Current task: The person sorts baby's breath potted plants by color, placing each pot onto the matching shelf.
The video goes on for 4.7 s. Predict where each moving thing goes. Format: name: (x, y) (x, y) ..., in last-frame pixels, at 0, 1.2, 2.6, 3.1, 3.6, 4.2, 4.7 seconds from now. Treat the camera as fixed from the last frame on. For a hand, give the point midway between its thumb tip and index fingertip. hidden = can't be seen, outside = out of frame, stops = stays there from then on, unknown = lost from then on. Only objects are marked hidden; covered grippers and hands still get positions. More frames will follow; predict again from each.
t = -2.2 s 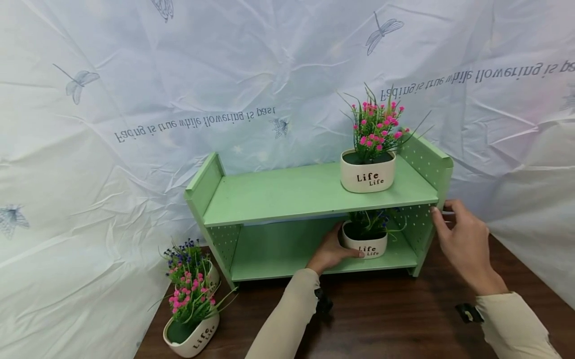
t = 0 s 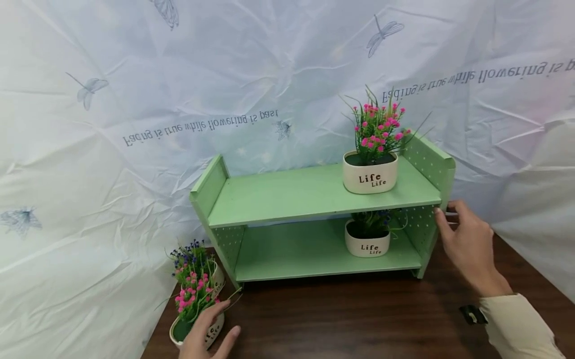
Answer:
white pot with pink flowers: (196, 314) (198, 319) hidden (200, 323) (202, 322) (203, 321) (218, 317)
left hand: (238, 314) (183, 329) unknown

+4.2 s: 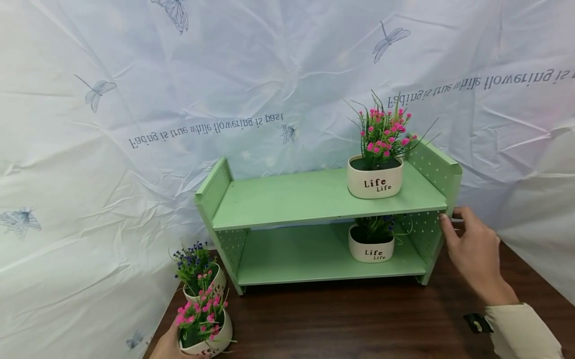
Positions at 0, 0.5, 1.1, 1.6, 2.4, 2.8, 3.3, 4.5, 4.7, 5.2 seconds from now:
white pot with pink flowers: (205, 325) (219, 321) (235, 319) (249, 315) (255, 314) (259, 315) (252, 306) (244, 205) (251, 193) (268, 175)
left hand: (202, 325) (212, 327) (231, 324) (242, 322) (250, 321) (254, 322) (247, 312) (242, 218) (242, 201) (261, 184)

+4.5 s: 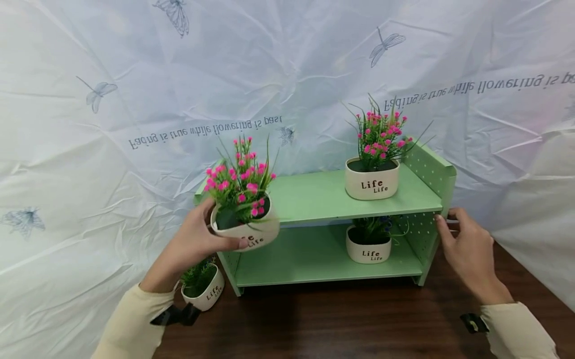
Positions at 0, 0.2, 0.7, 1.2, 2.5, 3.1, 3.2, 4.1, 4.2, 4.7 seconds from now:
white pot with pink flowers: (243, 205) (250, 194) (267, 176) (271, 174) stops
left hand: (241, 218) (241, 202) (260, 185) (263, 184) (264, 181) (265, 182) (263, 181) (210, 229) (202, 241) (161, 279)

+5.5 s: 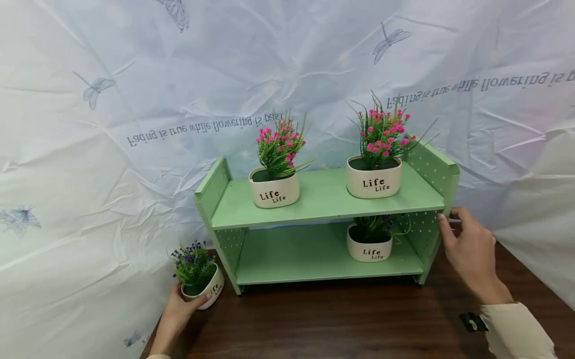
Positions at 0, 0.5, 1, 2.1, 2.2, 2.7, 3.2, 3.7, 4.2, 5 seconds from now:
white pot with purple flowers: (199, 279) (199, 278) (197, 278) (211, 309) (214, 310) (239, 310) (258, 304) (269, 301) (273, 303) (274, 302)
left hand: (195, 287) (196, 282) (194, 285) (203, 321) (211, 318) (244, 321) (256, 306) (265, 311) (274, 311) (275, 312)

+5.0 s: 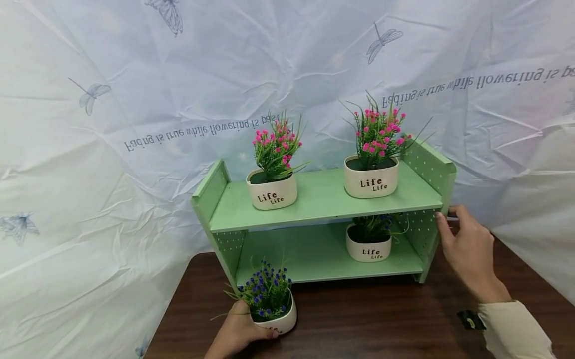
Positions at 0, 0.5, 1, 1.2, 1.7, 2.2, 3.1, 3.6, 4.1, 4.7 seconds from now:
white pot with purple flowers: (271, 304) (272, 286) (273, 262) (278, 256) (282, 252) (284, 250) stops
left hand: (275, 314) (275, 300) (270, 280) (274, 266) (278, 253) stops

